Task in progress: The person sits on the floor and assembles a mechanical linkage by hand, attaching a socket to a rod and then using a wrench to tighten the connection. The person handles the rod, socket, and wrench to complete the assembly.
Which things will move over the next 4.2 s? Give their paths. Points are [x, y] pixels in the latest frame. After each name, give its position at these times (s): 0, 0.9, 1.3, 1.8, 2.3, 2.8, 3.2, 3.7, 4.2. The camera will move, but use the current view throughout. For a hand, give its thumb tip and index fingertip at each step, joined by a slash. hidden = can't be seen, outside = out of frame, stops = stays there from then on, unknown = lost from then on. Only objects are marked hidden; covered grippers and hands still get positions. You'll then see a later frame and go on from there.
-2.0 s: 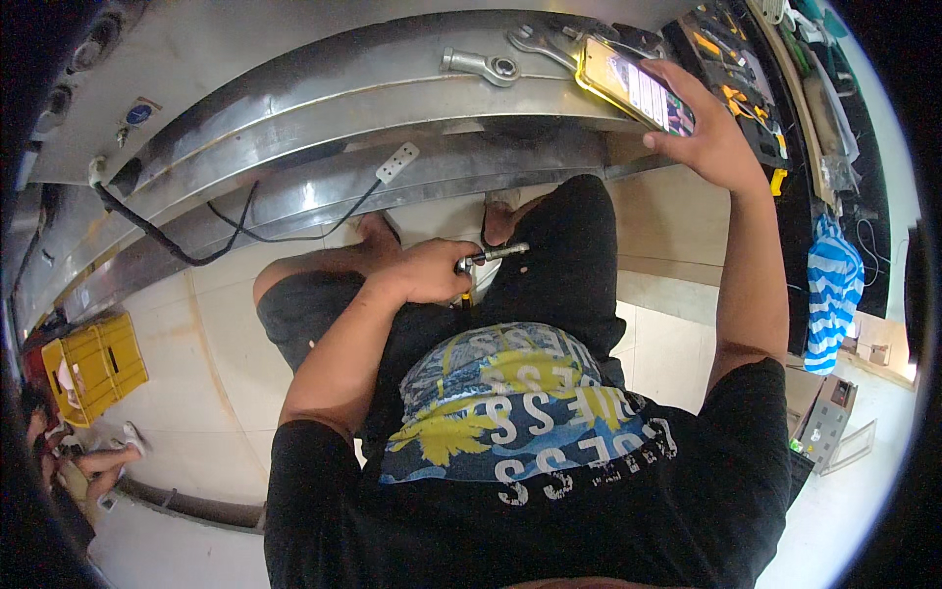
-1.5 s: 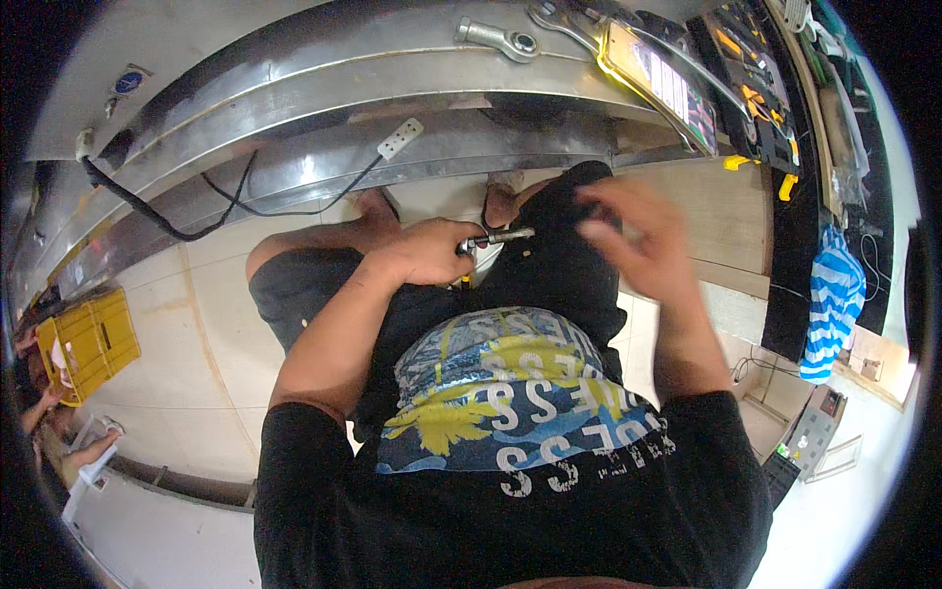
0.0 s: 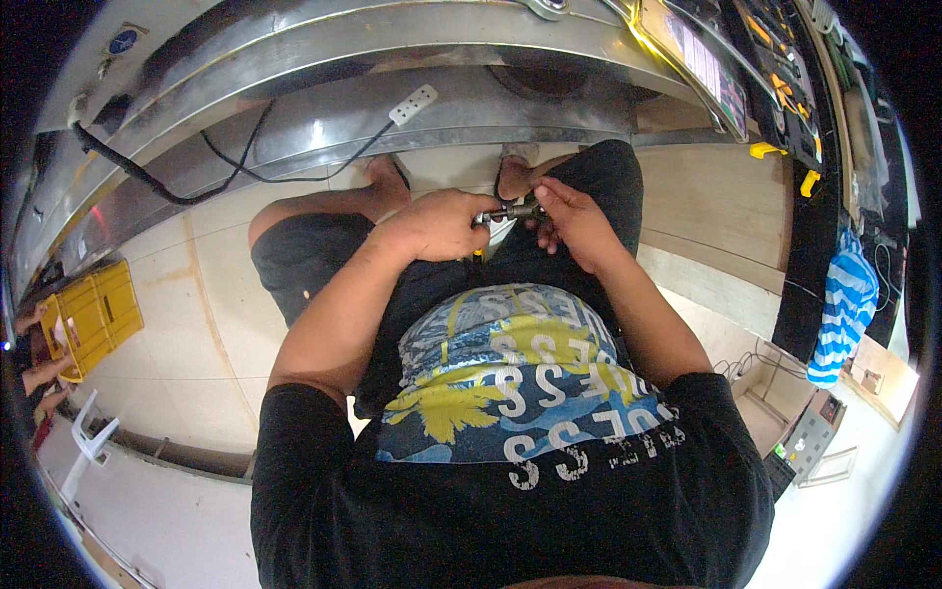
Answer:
right hand: [538, 213]/[527, 193] [537, 201]/[529, 185] [539, 223]/[530, 193] [549, 190]/[537, 184] [544, 198]/[536, 197] [538, 217]/[535, 184] [544, 220]/[539, 197] [549, 203]/[544, 180] [545, 206]/[544, 174]

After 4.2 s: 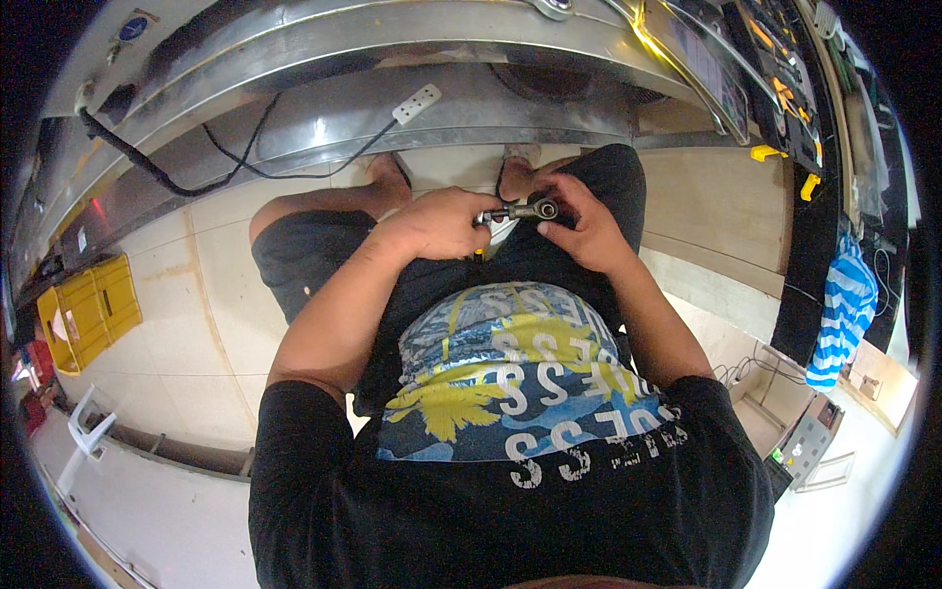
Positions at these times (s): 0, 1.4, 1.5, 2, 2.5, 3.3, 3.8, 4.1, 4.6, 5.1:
left hand: [483, 232]/[495, 216] [482, 234]/[495, 212] [481, 233]/[494, 210] [485, 241]/[496, 220] [483, 237]/[494, 214] [474, 255]/[476, 218] [494, 216]/[485, 215] stops
right hand: [545, 205]/[544, 173] [543, 202]/[530, 192] [542, 200]/[528, 195] [532, 220]/[525, 203] [538, 221]/[532, 198] [522, 207]/[522, 206] [538, 200]/[531, 204] [532, 202]/[527, 203] [531, 221]/[526, 195] [544, 205]/[539, 179]

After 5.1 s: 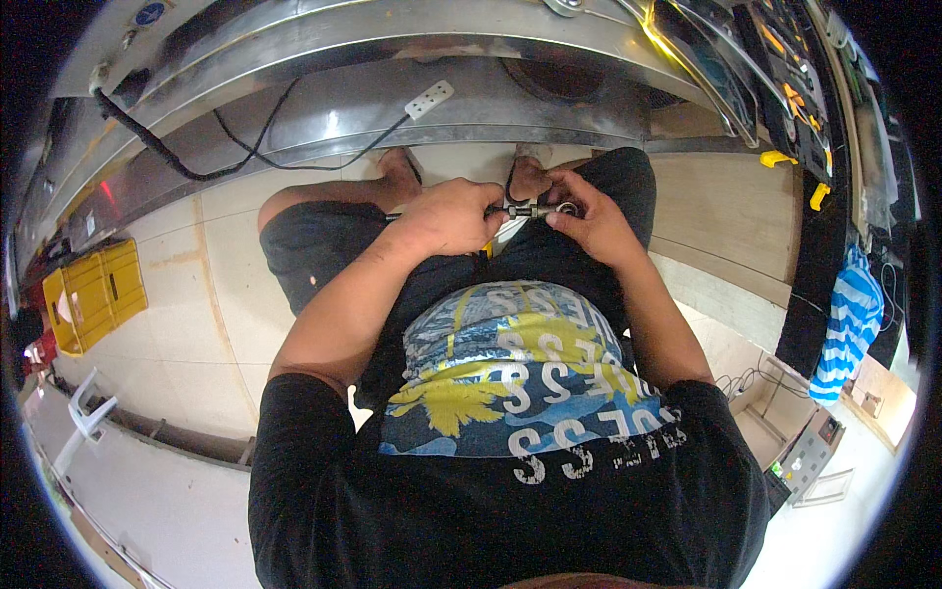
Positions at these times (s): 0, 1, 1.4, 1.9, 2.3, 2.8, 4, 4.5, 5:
threaded linkage rod with eye end: [509, 209] [517, 209] [509, 215] [503, 215] [500, 213] [496, 209] [509, 212] [539, 196] [623, 184]
yellow-handled adjustable wrench: [486, 250] hidden hidden hidden hidden [486, 246] [476, 243] [486, 240] [466, 232]
left hand: [501, 218]/[493, 206] [500, 226]/[496, 208] [494, 228]/[491, 206] [491, 229]/[487, 205] [491, 227]/[486, 205] [488, 226]/[481, 203] [471, 249]/[472, 207] [500, 249]/[489, 206] [476, 201]/[471, 194]
right hand: [552, 204]/[549, 178] [563, 209]/[561, 184] [562, 204]/[557, 181] [557, 213]/[558, 185] [557, 203]/[551, 196] [550, 210]/[543, 189] [582, 207]/[574, 182] [622, 181]/[614, 157] [691, 186]/[690, 163]

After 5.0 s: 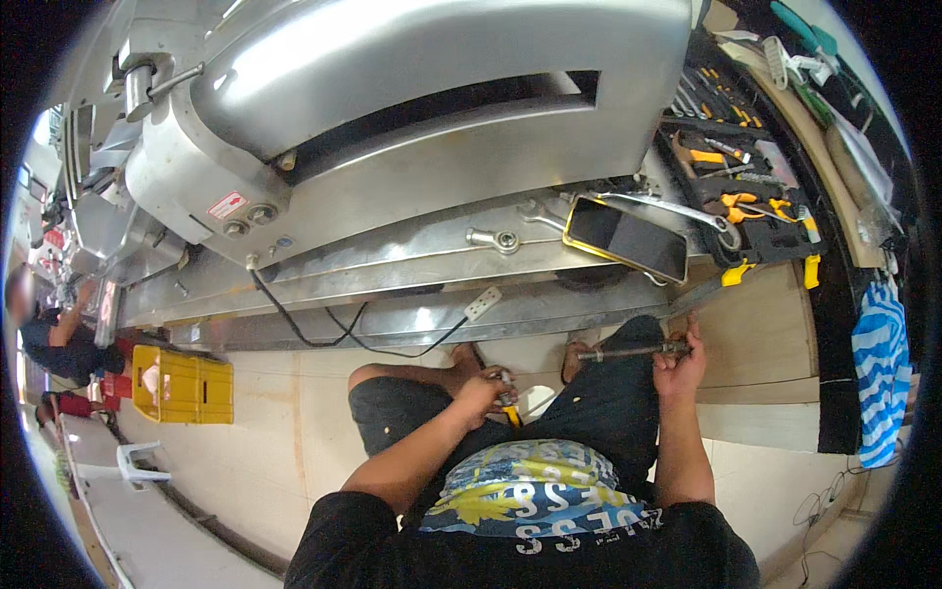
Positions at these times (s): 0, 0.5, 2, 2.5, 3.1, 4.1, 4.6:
threaded linkage rod with eye end: [633, 352] [619, 368] [477, 299] [471, 163] [472, 95] [437, 87] [383, 142]
yellow-handled adjustable wrench: [509, 409] [372, 278] [379, 255] stops
left hand: [513, 384]/[512, 379] [307, 293]/[316, 281] [446, 267]/[467, 270] [475, 150]/[490, 150] [440, 219]/[445, 192] [430, 256]/[438, 227] [357, 168]/[401, 161]
right hand: [691, 334]/[690, 313] [671, 340]/[667, 320] [570, 351]/[568, 306] [622, 178]/[594, 169] [536, 68]/[519, 73] [427, 75]/[425, 62] [441, 108]/[416, 117]

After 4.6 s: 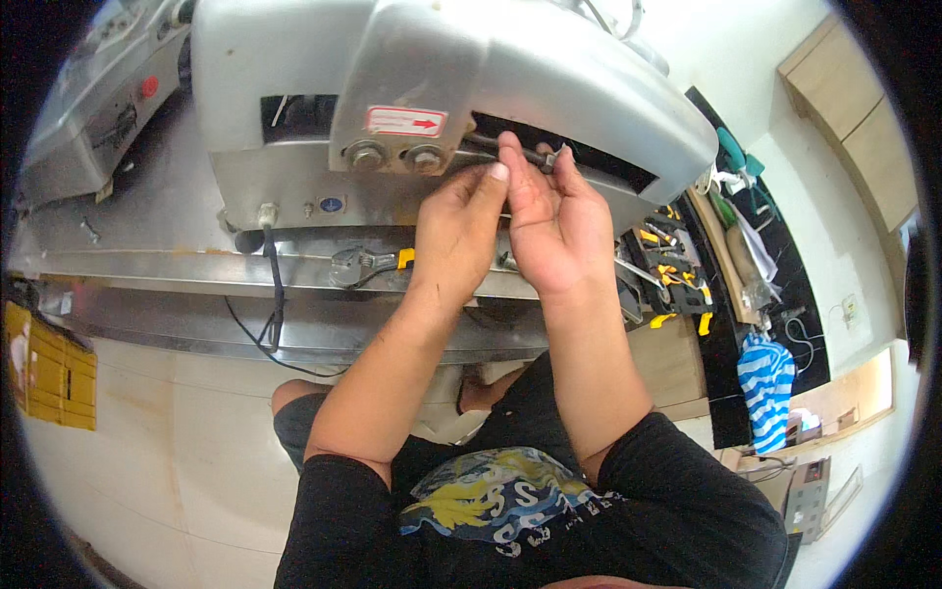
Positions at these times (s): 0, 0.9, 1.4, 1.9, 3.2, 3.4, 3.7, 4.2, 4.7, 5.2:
left hand: [499, 161]/[507, 171] [520, 163]/[518, 158] [496, 291]/[486, 251] [474, 295]/[469, 261] [492, 301]/[485, 272] [480, 305]/[475, 277] [497, 292]/[494, 260] [523, 276]/[518, 235] [544, 217]/[536, 160] [517, 231]/[515, 186]
right hand: [571, 149]/[541, 142] [546, 179]/[526, 151] [540, 141]/[525, 122] [501, 132]/[515, 130] [527, 122]/[531, 106] [499, 103]/[496, 89] [524, 111]/[521, 94] [504, 136]/[505, 130] [509, 149]/[501, 146] [491, 126]/[491, 105]

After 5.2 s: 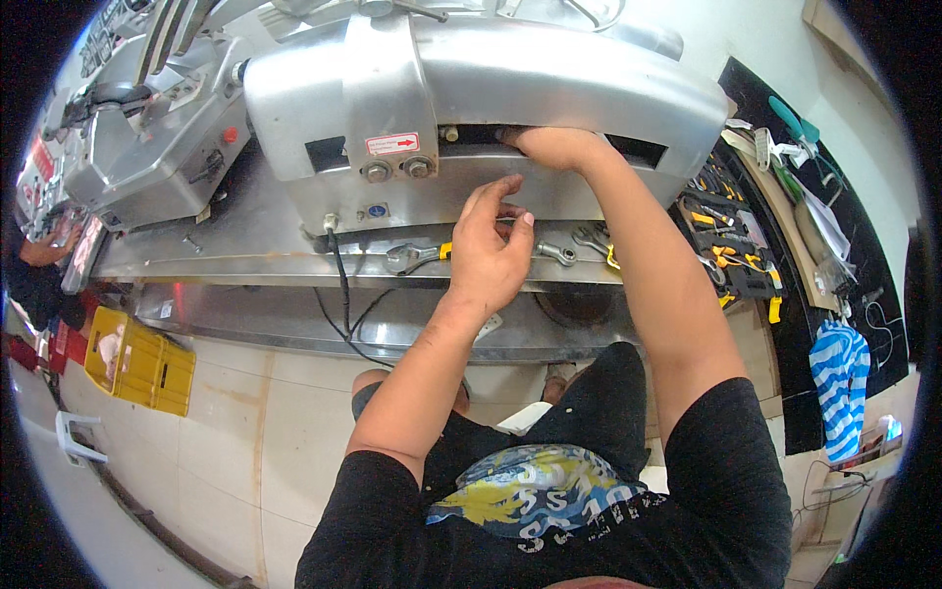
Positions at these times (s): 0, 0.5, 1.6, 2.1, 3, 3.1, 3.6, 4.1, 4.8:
threaded linkage rod with eye end: hidden hidden [504, 143] [620, 232] [481, 339] [479, 340] [476, 338] [482, 334] [475, 337]
left hand: [525, 218]/[518, 181] [529, 224]/[517, 186] [520, 208]/[509, 169] [572, 233]/[586, 194] [506, 350]/[503, 331] [513, 350]/[513, 333] [507, 350]/[508, 333] stops
right hand: [501, 134]/[505, 116] [500, 129]/[505, 120] [552, 178]/[539, 161] [672, 297]/[674, 286] [551, 366]/[548, 350] [558, 359]/[544, 364] [556, 355]/[549, 338] [556, 356]/[557, 340] [552, 370]/[543, 350]

